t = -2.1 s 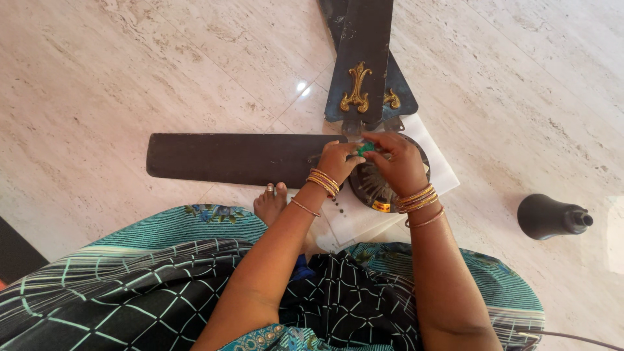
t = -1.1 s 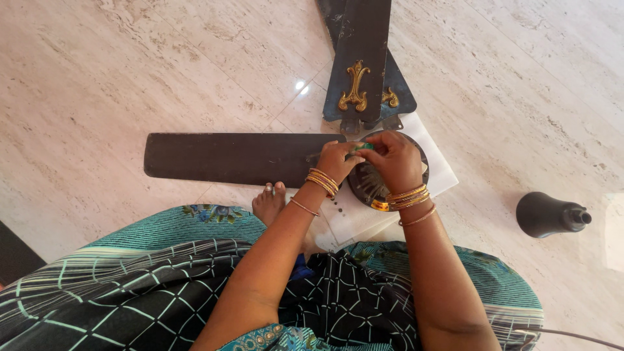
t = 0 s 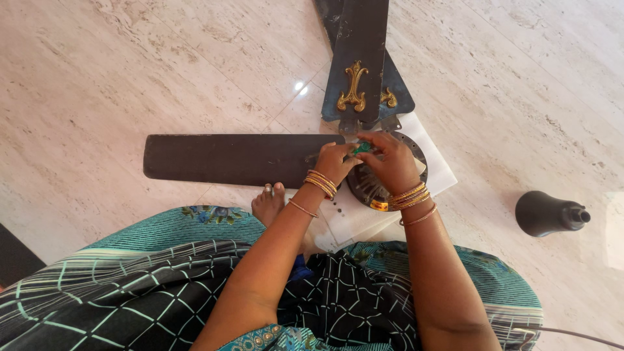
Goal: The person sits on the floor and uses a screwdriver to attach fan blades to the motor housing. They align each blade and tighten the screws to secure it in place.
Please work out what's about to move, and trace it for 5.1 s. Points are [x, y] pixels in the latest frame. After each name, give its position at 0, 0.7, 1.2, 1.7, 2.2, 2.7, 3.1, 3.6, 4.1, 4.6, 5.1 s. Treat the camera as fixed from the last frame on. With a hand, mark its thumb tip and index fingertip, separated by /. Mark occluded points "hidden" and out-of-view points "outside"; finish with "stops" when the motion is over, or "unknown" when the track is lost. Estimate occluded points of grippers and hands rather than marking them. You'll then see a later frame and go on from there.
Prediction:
green-handled screwdriver: [362, 147] [367, 144] [367, 145] [360, 144] [359, 143] [360, 142] [361, 139] [363, 141] [359, 139] [375, 135] [545, 157]
left hand: [361, 159]/[358, 148] [360, 156]/[361, 144] [362, 157]/[359, 147] [358, 156]/[356, 144] [356, 155]/[354, 142] [356, 154]/[352, 145] [341, 179]/[344, 143] [337, 177]/[345, 142] [338, 176]/[346, 142] [339, 174]/[347, 140] [344, 178]/[350, 142]
right hand: [357, 154]/[360, 135] [357, 148]/[372, 139] [355, 149]/[367, 138] [354, 149]/[361, 138] [351, 148]/[358, 137] [354, 146]/[351, 133] [352, 142]/[358, 134] [356, 144]/[357, 131] [352, 141]/[356, 131] [372, 132]/[378, 120] [594, 137]/[574, 119]

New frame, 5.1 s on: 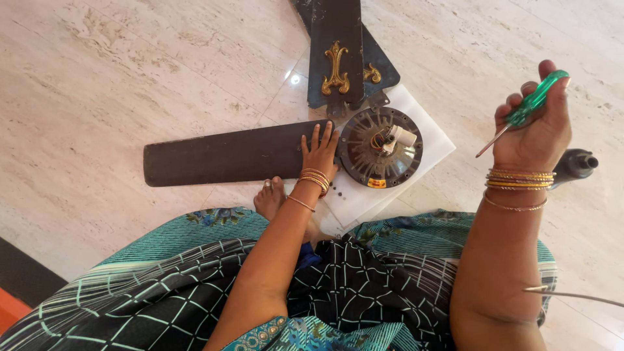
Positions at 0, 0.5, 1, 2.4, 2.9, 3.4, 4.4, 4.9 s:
green-handled screwdriver: [525, 110] [436, 186] [404, 179] [409, 168] [405, 167] stops
left hand: [337, 167]/[337, 131] [338, 166]/[338, 131] [335, 165]/[336, 131] [332, 152]/[335, 126] [327, 147]/[335, 122] [341, 156]/[338, 141] [355, 187]/[354, 181] [350, 185]/[354, 183]
right hand: [568, 80]/[547, 66] [422, 191]/[430, 173] [393, 186]/[399, 176] [395, 173]/[396, 170] stops

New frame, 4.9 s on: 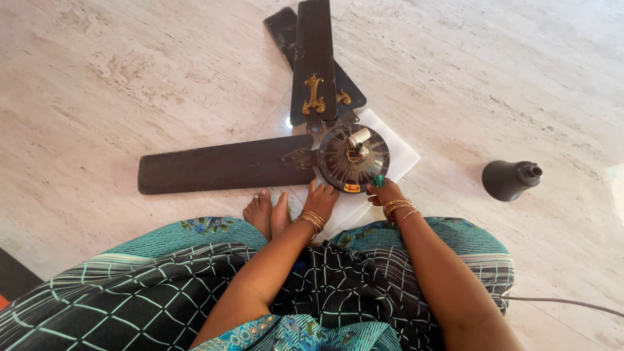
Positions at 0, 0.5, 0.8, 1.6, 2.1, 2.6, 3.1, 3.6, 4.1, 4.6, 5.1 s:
green-handled screwdriver: [379, 181] [378, 182] [386, 176] [389, 167] [400, 168] [413, 195] [442, 200] [473, 215] [485, 212] [480, 212] [476, 205]
dark fan blade with gold ornament: [314, 64] [314, 64] [314, 64] [304, 58] [307, 54] [410, 97] [461, 187] [515, 196] [510, 182] [512, 181] [490, 186]
left hand: [331, 198]/[334, 197] [329, 196]/[331, 197] [322, 173]/[317, 169] [302, 114]/[299, 117] [295, 93]/[297, 96] [340, 145]/[332, 135] [347, 177]/[356, 168] [339, 176]/[344, 155] [324, 186]/[327, 172] [363, 192]/[357, 184] [360, 186]/[360, 181]
right hand: [368, 186]/[373, 184] [369, 189]/[377, 190] [375, 181]/[381, 169] [376, 169]/[376, 157] [384, 168]/[384, 158] [427, 169]/[405, 161] [463, 170]/[450, 174] [484, 194]/[482, 199] [480, 194]/[482, 198] [494, 193]/[496, 196] [474, 190]/[478, 190]

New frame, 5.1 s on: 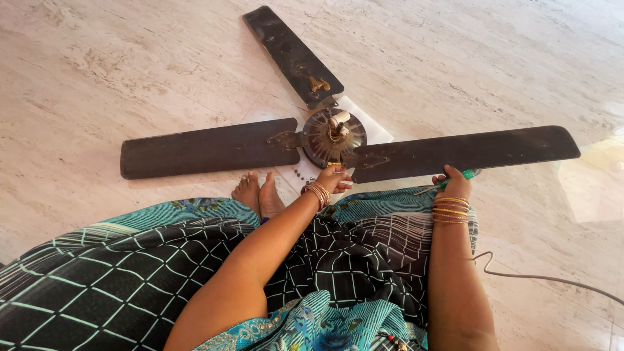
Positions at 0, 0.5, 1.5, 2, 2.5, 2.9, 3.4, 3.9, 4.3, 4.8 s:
green-handled screwdriver: [450, 180] [445, 194] [428, 225] [518, 241] [518, 258] [499, 214] [452, 166] [474, 160] [447, 156] [414, 157]
dark fan blade with gold ornament: [462, 153] [463, 165] [443, 191] [445, 191] [452, 192] [453, 180] [461, 151] [482, 136] [435, 133] [419, 126]
left hand: [347, 171]/[346, 168] [344, 168]/[340, 161] [335, 168]/[336, 161] [345, 169]/[343, 174] [348, 169]/[347, 175] [346, 177]/[347, 176] [347, 178]/[348, 179] [324, 159]/[329, 172] [322, 144]/[330, 153] [322, 152]/[315, 155]
right hand: [448, 166]/[452, 167] [443, 178]/[449, 181] [424, 210]/[409, 195] [518, 220]/[520, 212] [536, 243]/[522, 238] [493, 204]/[489, 207] [438, 164]/[442, 174] [461, 151]/[461, 158] [435, 148]/[437, 155] [401, 151]/[403, 159]

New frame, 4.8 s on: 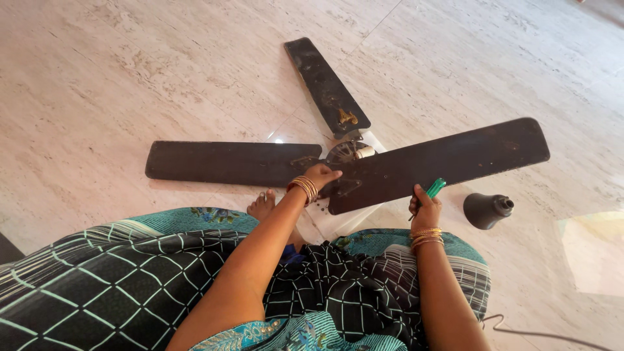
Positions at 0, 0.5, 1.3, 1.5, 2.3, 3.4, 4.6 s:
green-handled screwdriver: [431, 193] [423, 194] [421, 196] [421, 195] [408, 192] [374, 198] [354, 189]
dark fan blade with gold ornament: [437, 164] [406, 167] [268, 135] [250, 143] [240, 134] [233, 134] [233, 134]
round fan motor housing: [351, 156] [351, 156] [351, 156] [351, 156] [351, 156] [351, 156] [337, 149]
dark fan blade with gold ornament: [234, 164] [234, 164] [234, 164] [234, 164] [234, 164] [234, 164] [223, 115]
white foam sheet: [341, 193] [341, 193] [341, 193] [341, 193] [341, 193] [341, 193] [332, 154]
left hand: [341, 174]/[332, 175] [357, 184]/[346, 196] [254, 152]/[262, 160] [240, 158]/[248, 164] [271, 151]/[252, 148] [313, 192]/[301, 201] [298, 170]/[287, 171]
right hand: [419, 186]/[420, 194] [410, 188]/[410, 197] [413, 186]/[401, 190] [412, 186]/[401, 190] [396, 192]/[393, 193] [363, 196]/[362, 198] [345, 182]/[344, 183]

